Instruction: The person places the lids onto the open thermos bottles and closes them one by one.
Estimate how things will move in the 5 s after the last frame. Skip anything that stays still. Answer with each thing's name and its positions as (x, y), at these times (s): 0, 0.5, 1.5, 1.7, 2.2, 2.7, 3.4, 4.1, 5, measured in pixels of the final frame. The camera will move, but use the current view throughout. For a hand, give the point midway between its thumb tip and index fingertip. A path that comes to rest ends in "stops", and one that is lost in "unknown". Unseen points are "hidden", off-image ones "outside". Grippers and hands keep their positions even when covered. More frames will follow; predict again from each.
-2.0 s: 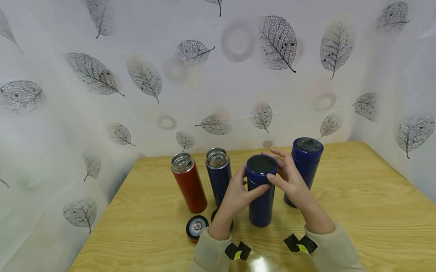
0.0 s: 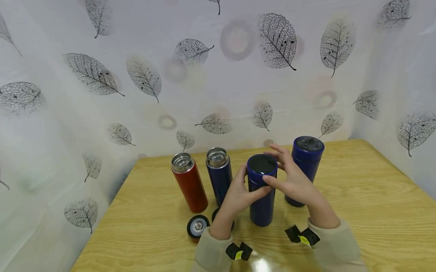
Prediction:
right hand: (267, 161) (268, 161) (263, 162) (260, 166) (260, 163) (261, 164) (262, 163) (258, 165) (259, 167)

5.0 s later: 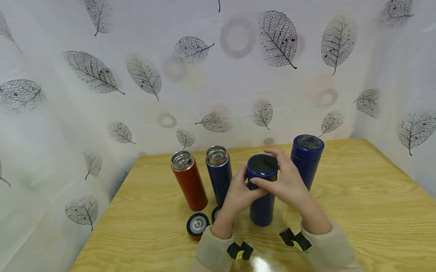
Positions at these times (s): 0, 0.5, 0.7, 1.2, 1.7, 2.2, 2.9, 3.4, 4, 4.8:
blue thermos bottle: (262, 203) (262, 203) (262, 203) (262, 203) (262, 203) (261, 185) (259, 179) stops
blue thermos lid with black top: (262, 168) (262, 168) (262, 168) (262, 168) (261, 168) (261, 155) (259, 149) stops
left hand: (264, 174) (264, 173) (265, 173) (264, 177) (263, 177) (252, 172) (250, 171) (227, 164) (213, 165) (213, 166)
right hand: (259, 165) (259, 164) (260, 165) (258, 167) (260, 169) (263, 159) (264, 152) (272, 153) (247, 171) (221, 188)

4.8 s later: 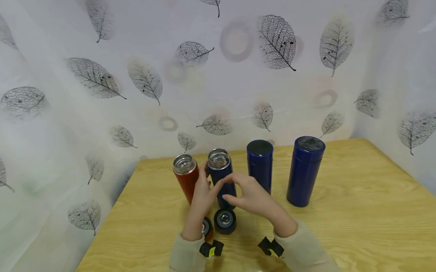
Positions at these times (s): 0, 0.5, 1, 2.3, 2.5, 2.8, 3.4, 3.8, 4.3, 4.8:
blue thermos bottle: (221, 178) (223, 178) (223, 178) (223, 181) (223, 181) (224, 183) (237, 197) (248, 201) (258, 206) (259, 207)
blue thermos lid with black top: (225, 221) (225, 221) (222, 224) (239, 232) (250, 233) (260, 231) (270, 203) (277, 190) (283, 184) (279, 177)
left hand: (215, 169) (216, 169) (216, 169) (217, 169) (217, 169) (219, 171) (235, 184) (246, 189) (257, 193) (260, 194)
right hand: (222, 191) (216, 217) (216, 224) (238, 235) (248, 237) (258, 232) (264, 198) (272, 185) (276, 179) (273, 173)

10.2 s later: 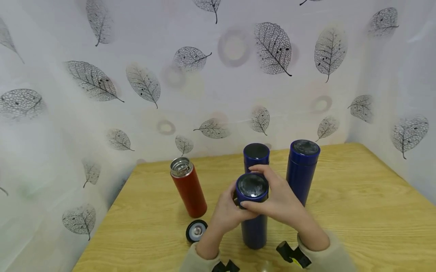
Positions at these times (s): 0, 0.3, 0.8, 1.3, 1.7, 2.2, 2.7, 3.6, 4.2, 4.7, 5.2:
blue thermos bottle: (254, 224) (253, 224) (253, 224) (253, 224) (253, 223) (253, 224) (252, 225) (251, 226) (251, 225) (247, 221) (230, 206)
blue thermos lid with black top: (252, 188) (251, 189) (251, 189) (250, 189) (251, 189) (251, 190) (251, 190) (250, 191) (249, 190) (244, 188) (226, 176)
left hand: (256, 193) (255, 193) (256, 193) (255, 193) (256, 192) (255, 193) (255, 195) (253, 196) (252, 195) (246, 192) (230, 181)

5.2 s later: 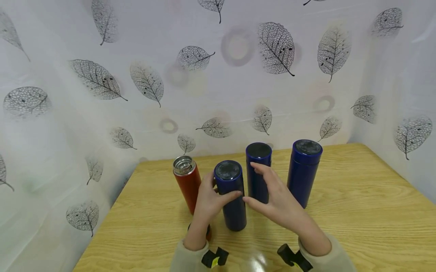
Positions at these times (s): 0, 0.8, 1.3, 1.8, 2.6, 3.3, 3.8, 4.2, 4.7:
blue thermos bottle: (232, 205) (226, 192) (224, 188) (224, 186) stops
blue thermos lid with black top: (228, 175) (221, 163) (219, 159) stops
left hand: (232, 180) (221, 171) (216, 168) (214, 166) (211, 166) (209, 175) (188, 180) (176, 178) (172, 177)

